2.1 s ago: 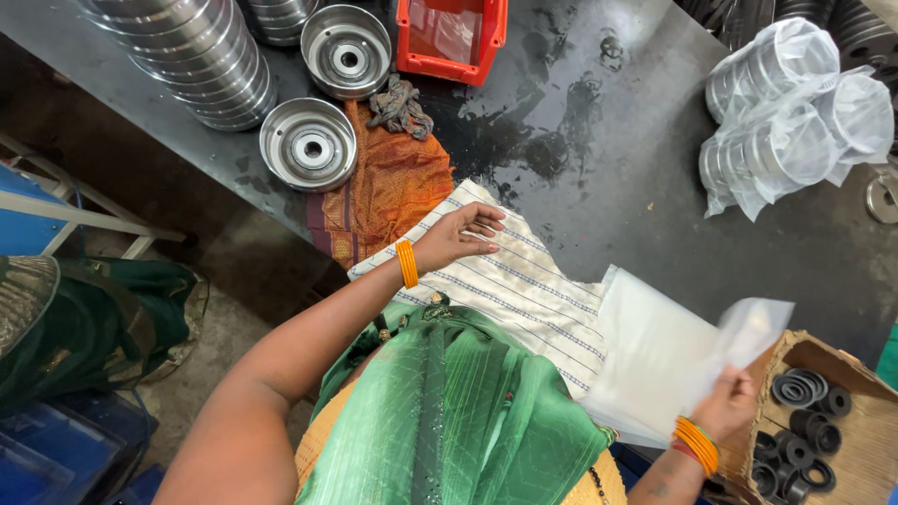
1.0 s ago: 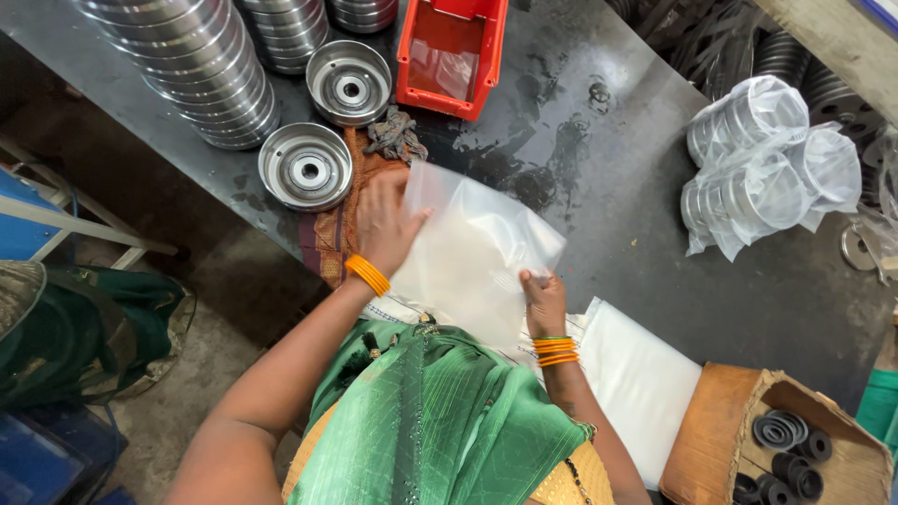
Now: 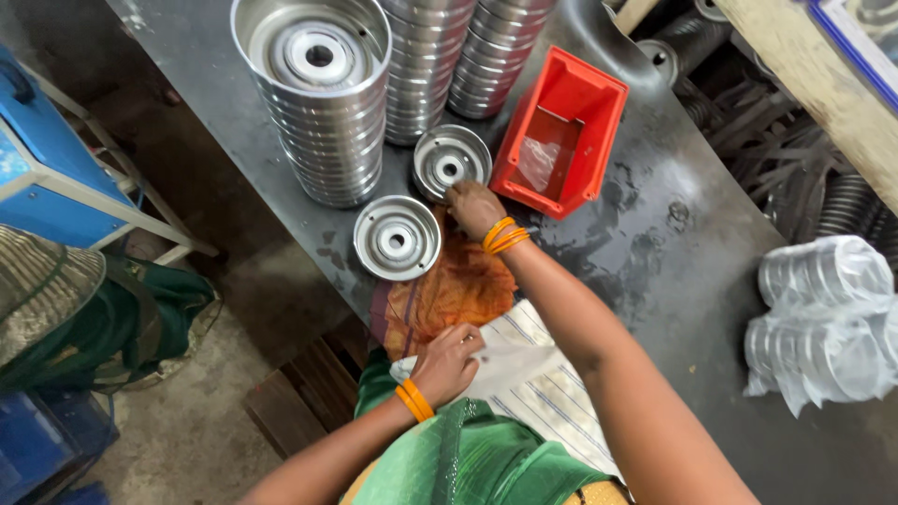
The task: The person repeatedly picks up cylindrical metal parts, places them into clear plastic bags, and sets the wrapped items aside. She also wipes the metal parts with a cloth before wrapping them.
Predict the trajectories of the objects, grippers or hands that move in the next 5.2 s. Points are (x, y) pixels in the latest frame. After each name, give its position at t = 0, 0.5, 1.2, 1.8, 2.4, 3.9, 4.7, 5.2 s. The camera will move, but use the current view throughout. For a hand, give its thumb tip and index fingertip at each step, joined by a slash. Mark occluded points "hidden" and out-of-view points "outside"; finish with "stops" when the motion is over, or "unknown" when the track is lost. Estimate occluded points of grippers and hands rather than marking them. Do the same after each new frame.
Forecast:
clear plastic bag: (508, 369) (524, 346) (583, 348) (608, 392) (613, 407) (554, 388) (559, 403) (595, 402)
round steel drum: (452, 163) (515, 205) (621, 461) (623, 386) (631, 418) (559, 387) (538, 395) (572, 401)
left hand: (474, 359)/(482, 349) (507, 347)/(500, 334) (612, 400)/(637, 382) (646, 495)/(666, 496) (572, 411)/(574, 403) (532, 352)/(527, 348) (521, 403)/(531, 373) (602, 442)/(591, 417)
right hand: (453, 207)/(453, 197) (553, 206)/(544, 196) (619, 473)/(631, 456) (658, 450)/(656, 432) (648, 431)/(647, 424) outside (539, 379)/(543, 355) (518, 407)/(520, 362)

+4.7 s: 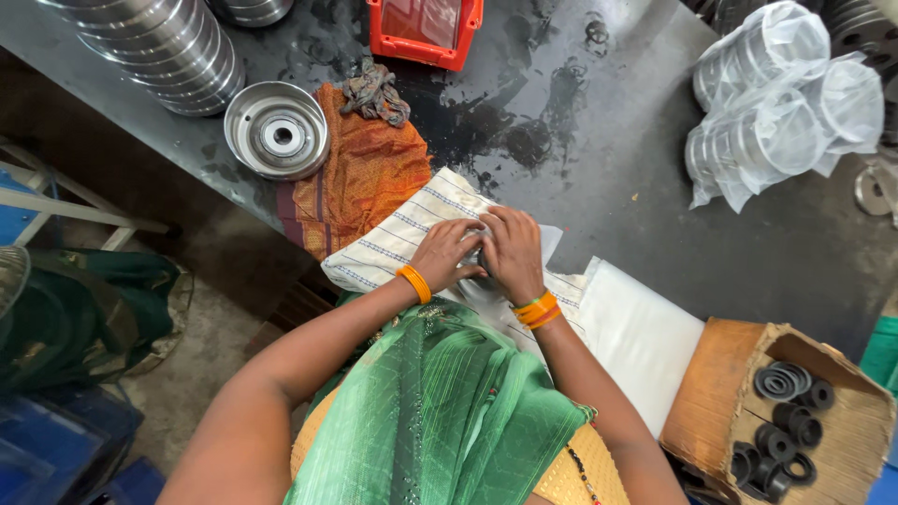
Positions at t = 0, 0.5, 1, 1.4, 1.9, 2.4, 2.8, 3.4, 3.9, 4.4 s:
clear plastic bag: (512, 260) (549, 248) (539, 245) (503, 260) (516, 281) (828, 205) (805, 201) stops
round steel drum: (484, 255) (520, 255) (514, 249) (503, 257) (515, 284) (827, 208) (805, 200) stops
round steel drum: (276, 130) (276, 130) (276, 130) (276, 130) (276, 130) (276, 130) (276, 130) (276, 130) (306, 126) (286, 201)
crumpled grey rag: (375, 93) (375, 93) (375, 93) (375, 93) (375, 93) (375, 93) (375, 93) (375, 93) (375, 93) (393, 93)
left hand: (478, 270)/(479, 239) (558, 282)/(547, 264) (551, 274)/(540, 265) (479, 295)/(475, 218) (466, 282)/(471, 221) (471, 271)/(479, 225) (472, 278)/(479, 238) (432, 214)/(436, 201) (346, 158)/(335, 150) (278, 181)/(288, 201)
right hand: (481, 239)/(480, 215) (473, 274)/(465, 230) (467, 252)/(466, 218) (534, 231)/(538, 228) (525, 289)/(539, 271) (783, 219)/(821, 202) (729, 218)/(748, 210) (569, 270)/(579, 257) (493, 210)/(501, 188) (421, 106)/(382, 76)

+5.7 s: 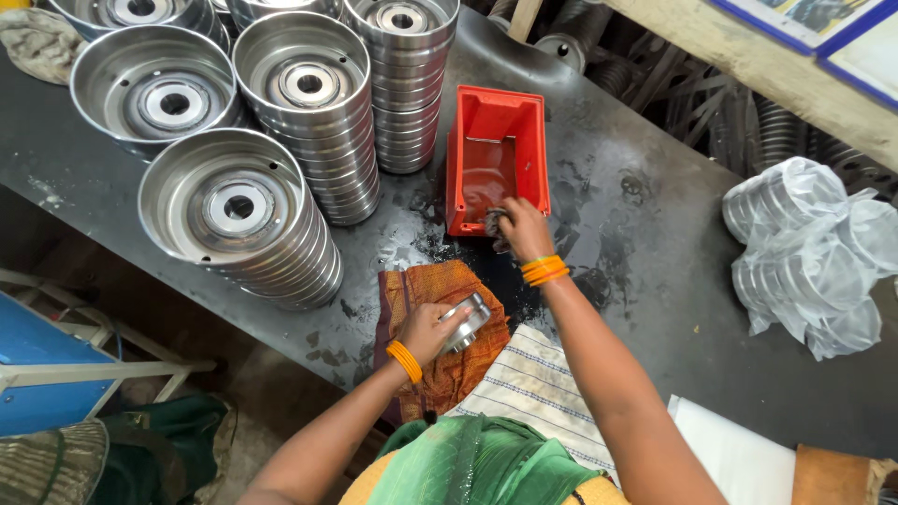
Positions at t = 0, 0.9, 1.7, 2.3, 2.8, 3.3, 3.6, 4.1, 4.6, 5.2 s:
round steel drum: (462, 323) (496, 332) (485, 308) (502, 298) (520, 312) (553, 324) (558, 320) (565, 322) (565, 323) (630, 228)
crumpled grey rag: (498, 226) (527, 306) (501, 335) (538, 300) (531, 313) (570, 303) (538, 318) (532, 312) (537, 337) (635, 360)
left hand: (469, 309)/(461, 330) (459, 323)/(462, 324) (437, 285)/(458, 281) (469, 256)/(483, 265) (493, 262)/(499, 272) (535, 357)/(539, 335) (533, 352)/(514, 319) (532, 353)/(521, 328) (529, 353)/(521, 326) (602, 251)/(618, 238)
right hand: (504, 218)/(502, 206) (515, 301)/(510, 302) (496, 339)/(496, 324) (540, 291)/(544, 286) (528, 320)/(532, 311) (566, 307)/(567, 296) (546, 326)/(540, 317) (538, 317)/(526, 306) (540, 332)/(545, 332) (649, 345)/(645, 337)

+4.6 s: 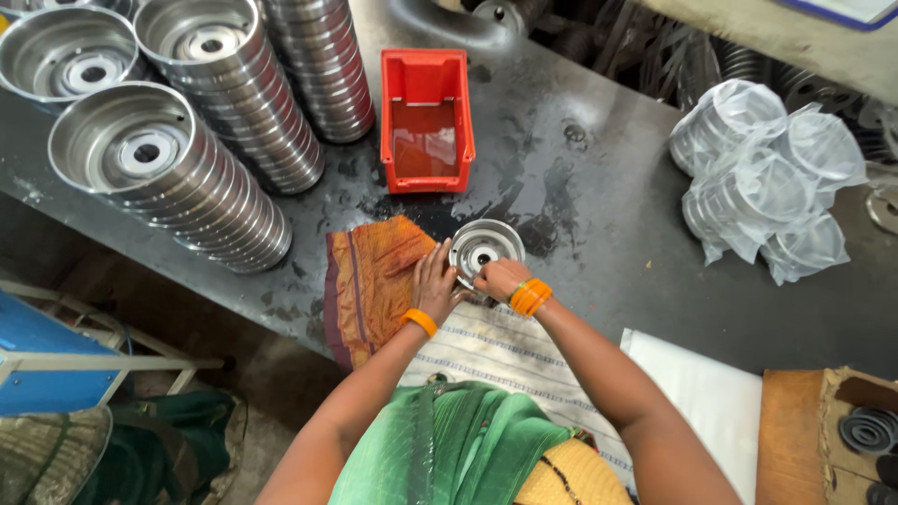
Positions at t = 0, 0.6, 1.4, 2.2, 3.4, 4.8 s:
round steel drum: (485, 255) (549, 163) (546, 143) (559, 115) stops
round steel drum: outside outside outside (460, 193) (458, 290) (448, 259)
crumpled grey rag: (478, 282) (571, 293) (537, 183) (549, 220) (489, 280) (465, 272)
left hand: (470, 297)/(458, 271) (537, 194)/(551, 179) (326, 18)/outside (452, 148)/(455, 164) (433, 266)/(437, 283) (420, 240)/(438, 246)
right hand: (481, 277)/(489, 278) (584, 276)/(581, 270) (530, 175)/(545, 160) (562, 217)/(562, 201) (499, 256)/(489, 253) (455, 278)/(464, 266)

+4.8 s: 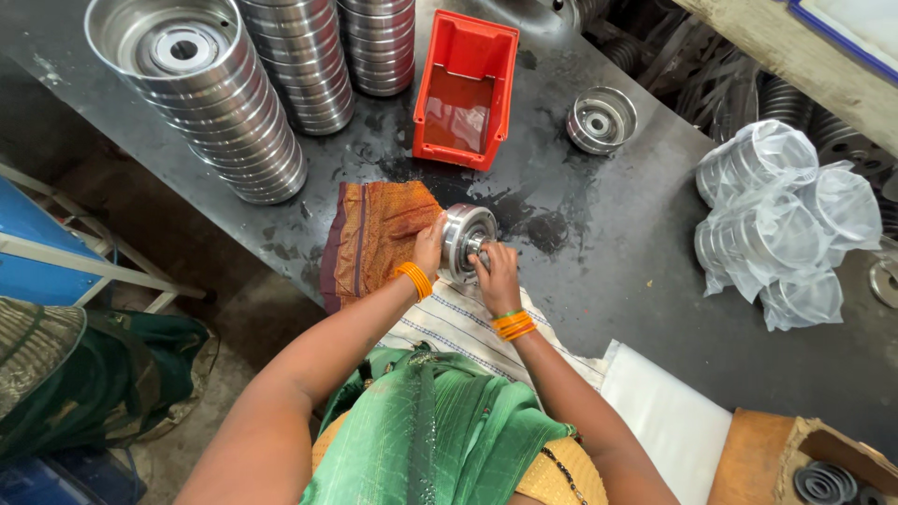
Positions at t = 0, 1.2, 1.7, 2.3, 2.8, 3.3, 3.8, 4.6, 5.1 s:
round steel drum: (467, 241) (476, 222) (488, 221) (619, 108) (625, 99) (612, 102) (609, 101) (620, 104) (620, 104)
crumpled grey rag: (481, 257) (478, 225) (548, 235) (544, 267) (547, 262) (614, 143) (597, 142) (510, 259) (492, 152)
left hand: (442, 217)/(458, 227) (466, 267)/(454, 238) (493, 259)/(496, 245) (598, 149)/(607, 140) (540, 260)/(551, 234) (480, 307)/(488, 278) (486, 310)/(493, 280) (517, 273)/(511, 251) (457, 174)/(456, 154)
right hand: (470, 261)/(481, 251) (485, 241)/(475, 227) (556, 228)/(547, 227) (549, 257)/(553, 262) (563, 250)/(572, 239) (601, 133)/(617, 124) (594, 128)/(611, 126) (539, 240)/(521, 236) (493, 149)/(501, 134)

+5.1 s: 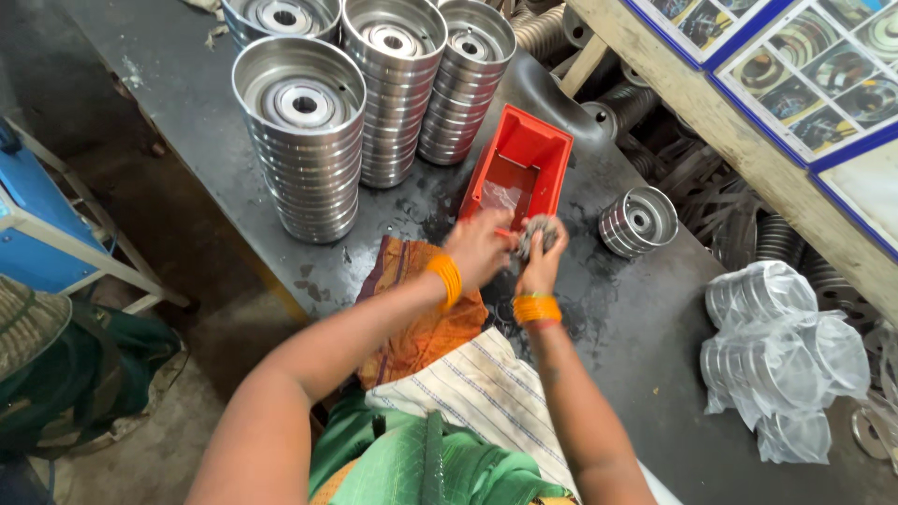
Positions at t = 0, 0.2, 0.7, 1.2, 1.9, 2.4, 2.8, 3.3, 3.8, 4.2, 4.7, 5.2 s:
round steel drum: (473, 39) (473, 39) (480, 44) (514, 187) (491, 320) (480, 310) (475, 311) (455, 282) (457, 281) (459, 285) (500, 288) (483, 298)
crumpled grey rag: (536, 236) (528, 189) (506, 212) (550, 222) (519, 305) (511, 287) (505, 287) (496, 288) (488, 288) (482, 296) (527, 333) (479, 293)
left hand: (507, 254)/(510, 235) (505, 125)/(501, 102) (493, 66)/(495, 67) (526, 203)/(514, 191) (462, 304)/(458, 311) (460, 287)/(462, 313) (462, 286)/(468, 309) (429, 250)/(441, 260) (434, 253)/(442, 254) (440, 260)/(449, 266) (501, 297)/(492, 288) (471, 340)/(456, 282)
right hand: (538, 233)/(548, 221) (524, 191)/(532, 184) (509, 210)/(508, 205) (548, 219)/(551, 207) (521, 286)/(514, 289) (502, 285)/(499, 288) (505, 288)/(503, 286) (491, 294)/(491, 284) (490, 276)/(493, 272) (480, 291)/(485, 289) (542, 312)/(525, 310) (477, 307)/(473, 294)

